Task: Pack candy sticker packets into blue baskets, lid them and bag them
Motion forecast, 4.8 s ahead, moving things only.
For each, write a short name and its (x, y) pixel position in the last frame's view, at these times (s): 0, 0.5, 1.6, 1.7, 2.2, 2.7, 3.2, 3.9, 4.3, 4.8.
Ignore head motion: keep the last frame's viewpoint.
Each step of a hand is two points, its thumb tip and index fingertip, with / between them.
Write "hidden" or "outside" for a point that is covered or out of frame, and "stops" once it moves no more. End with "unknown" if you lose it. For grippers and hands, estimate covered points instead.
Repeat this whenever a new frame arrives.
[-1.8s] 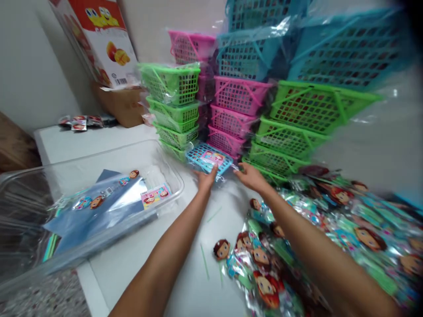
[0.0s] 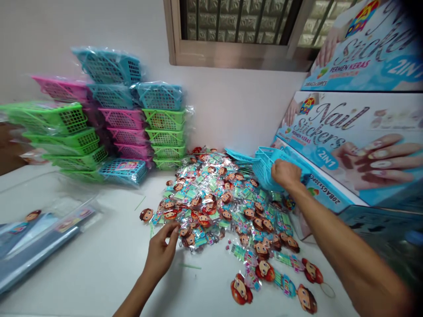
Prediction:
empty blue basket: hidden (272, 141) (137, 239) (110, 270) (81, 289) stops
stack of nested blue baskets: (272, 169) (267, 163) stops
bunch of candy sticker packets: hidden hidden hidden hidden hidden (162, 284) (158, 312) outside outside outside
left hand: (179, 231)/(181, 225) (175, 234)/(177, 229) (116, 273)/(108, 261) (95, 298)/(88, 290) (51, 306)/(33, 310) (159, 263)/(165, 261) (155, 287)/(159, 281) (148, 296)/(154, 287) (157, 289)/(161, 277) (160, 291)/(165, 277)
right hand: (276, 165)/(278, 166) (267, 145)/(265, 147) (147, 283)/(150, 288) outside (170, 219)/(169, 215) (180, 297)/(162, 295) (178, 251)/(173, 234) (191, 284)/(195, 272) (186, 274)/(190, 263) (172, 283)/(174, 277)

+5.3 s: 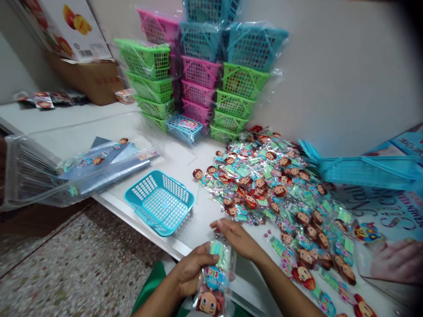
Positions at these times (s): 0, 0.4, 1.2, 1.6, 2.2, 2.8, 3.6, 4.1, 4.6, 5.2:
bunch of candy sticker packets: (215, 279) (210, 259) (212, 244) (210, 247) (210, 254) (209, 256) (211, 255) (210, 252) (213, 249) (216, 251)
left hand: (220, 257)/(224, 250) (214, 241)/(217, 238) (211, 220)/(217, 225) (208, 218)/(213, 221) (212, 235)/(213, 230) (209, 222)/(214, 226) (206, 217)/(216, 224) (213, 226)/(218, 232) (215, 224)/(220, 228) (218, 229)/(223, 234)
right hand: (221, 218)/(214, 221) (212, 186)/(213, 181) (222, 263)/(212, 257) (249, 220)/(243, 211) (204, 187)/(207, 182) (223, 243)/(207, 233) (226, 216)/(215, 209) (210, 187)/(213, 185) (228, 172)/(224, 175) (234, 178)/(238, 173)

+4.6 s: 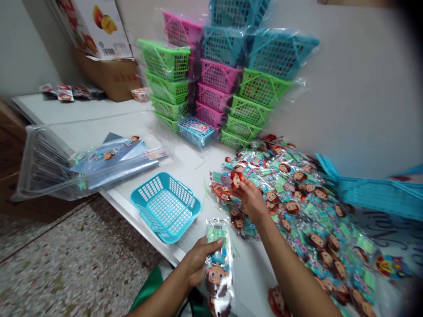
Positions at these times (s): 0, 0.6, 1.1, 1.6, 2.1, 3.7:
bunch of candy sticker packets: (219, 266) (222, 269) (223, 272) (223, 264) (219, 265) (232, 284)
left hand: (223, 238)/(228, 243) (226, 244)/(230, 250) (226, 248)/(228, 249) (223, 243)/(227, 239) (223, 249)/(225, 236) (231, 277)/(237, 249)
right hand: (241, 183)/(235, 185) (245, 189)/(249, 184) (245, 252)/(226, 249) (232, 227)/(220, 223) (253, 187)/(248, 185) (250, 267)/(233, 261)

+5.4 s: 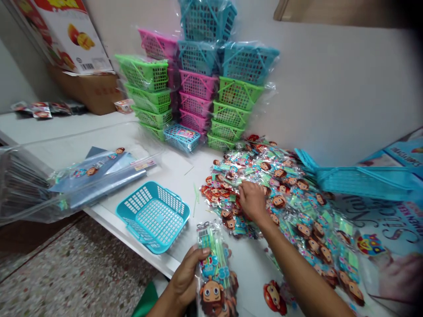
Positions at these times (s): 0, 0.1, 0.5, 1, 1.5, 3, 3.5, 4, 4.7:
bunch of candy sticker packets: (215, 271) (217, 267) (214, 263) (214, 266) (216, 269) (212, 263) (219, 267) (215, 267) (214, 266)
left hand: (211, 249)/(219, 242) (210, 242)/(218, 233) (208, 240)/(214, 232) (208, 243)/(213, 235) (212, 249)/(215, 238) (205, 247)/(215, 238) (213, 251)/(224, 243) (209, 252)/(218, 239) (212, 262)/(218, 245)
right hand: (241, 190)/(238, 191) (241, 212)/(236, 214) (249, 204)/(245, 205) (254, 196)/(251, 196) (233, 227)/(233, 235) (258, 179)/(255, 176) (241, 217)/(236, 220) (262, 192)/(260, 193) (249, 185)/(253, 183)

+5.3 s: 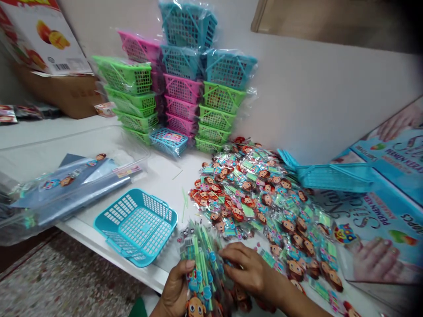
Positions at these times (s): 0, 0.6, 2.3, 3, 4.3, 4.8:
bunch of candy sticker packets: (205, 274) (202, 270) hidden (206, 263) (209, 286) (209, 285)
left hand: (197, 262)/(212, 248) (192, 272)/(201, 247) unknown
right hand: (232, 273)/(221, 273) (235, 192)/(236, 191) (211, 191)/(207, 185) (225, 229)/(219, 223) (245, 236)/(241, 219) (276, 206)/(271, 203)

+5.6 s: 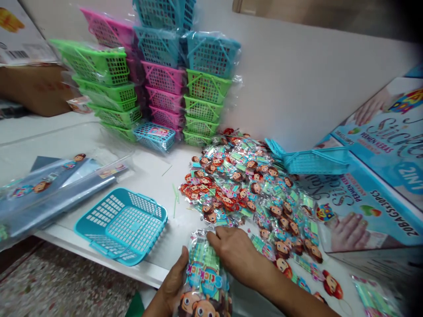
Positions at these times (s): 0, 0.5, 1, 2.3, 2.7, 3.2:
bunch of candy sticker packets: (205, 278) (203, 273) (208, 278) (208, 286) (203, 285) (207, 298)
left hand: (194, 248)/(213, 247) (200, 259)/(207, 242) (207, 257)/(213, 245) (207, 260)/(213, 249) (201, 253)/(211, 251) (206, 255)/(210, 261)
right hand: (219, 245)/(213, 245) (248, 210)/(249, 204) (263, 226)/(253, 215) (208, 275)/(204, 256) (221, 272)/(219, 243) (220, 272)/(201, 269)

